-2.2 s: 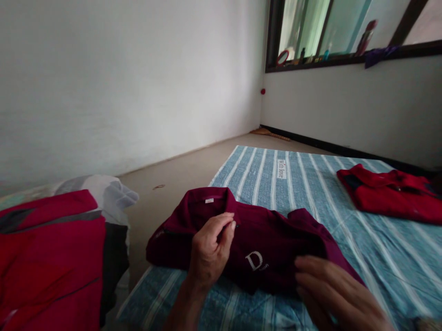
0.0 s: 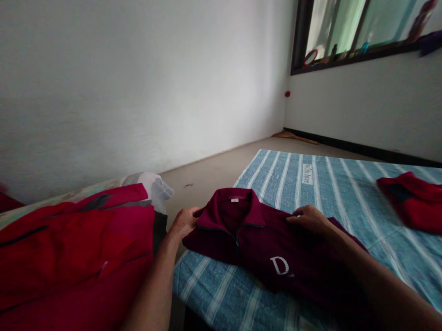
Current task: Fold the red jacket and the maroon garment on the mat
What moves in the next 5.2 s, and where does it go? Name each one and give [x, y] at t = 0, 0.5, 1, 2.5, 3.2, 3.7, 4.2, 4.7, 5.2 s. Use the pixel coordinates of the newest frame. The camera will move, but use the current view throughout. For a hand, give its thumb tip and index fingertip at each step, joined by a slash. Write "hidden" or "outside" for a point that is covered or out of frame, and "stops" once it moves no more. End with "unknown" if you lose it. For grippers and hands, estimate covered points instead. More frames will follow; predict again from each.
maroon half-zip sweatshirt: [269, 248] [278, 235] [311, 207] [307, 238] [310, 239] [309, 240] [311, 239] [307, 238] [313, 241]
right hand: [289, 218]/[292, 221] [308, 196]/[307, 199] [389, 156]/[389, 156] [369, 223]/[367, 230] stops

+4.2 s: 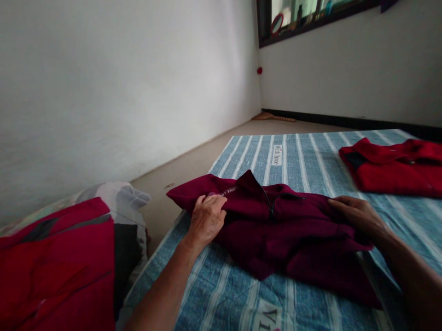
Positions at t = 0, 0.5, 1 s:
left hand: [220, 210]/[229, 201] [267, 253]/[277, 249] [289, 269]/[289, 263]

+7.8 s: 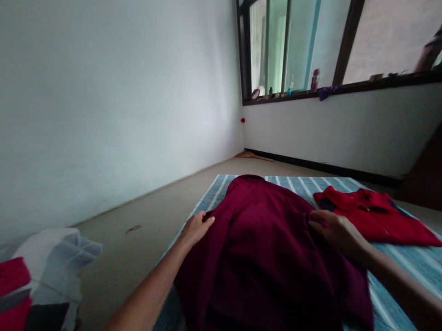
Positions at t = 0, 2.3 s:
maroon half-zip sweatshirt: [266, 253] [256, 262]
left hand: [213, 218]/[208, 215] [221, 197]/[219, 186]
right hand: [310, 221]/[309, 218] [294, 168]/[286, 163]

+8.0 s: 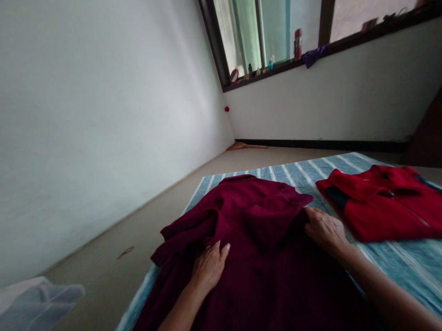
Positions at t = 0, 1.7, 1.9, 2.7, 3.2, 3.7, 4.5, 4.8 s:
maroon half-zip sweatshirt: [245, 253] [243, 247] [241, 247] [244, 246] [245, 243] [245, 242] [254, 240] [251, 240]
left hand: [228, 245]/[222, 242] [202, 204]/[199, 202] [201, 196]/[199, 194] [203, 215]/[202, 209] [223, 218]/[218, 209] [246, 210]/[249, 200] [275, 202]/[271, 195] [293, 195]/[287, 188]
right hand: [311, 222]/[306, 219] [323, 222]/[318, 218] [323, 222]/[318, 220] [324, 217]/[317, 215] [324, 215]/[316, 213] [301, 215]/[295, 199] [420, 173]/outside unknown

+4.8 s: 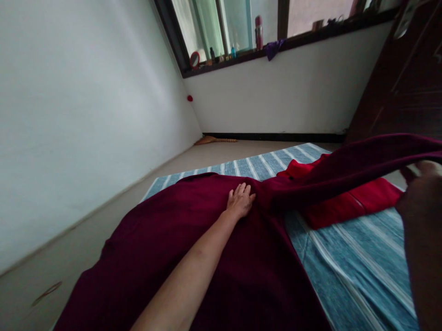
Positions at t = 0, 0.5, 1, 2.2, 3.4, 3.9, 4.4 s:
maroon half-zip sweatshirt: [211, 253] [213, 252] [206, 260] [204, 258] outside outside outside
left hand: [255, 194]/[251, 186] [263, 197]/[259, 188] [266, 198]/[261, 188] [249, 307]/[240, 262] outside/[189, 297] outside unknown

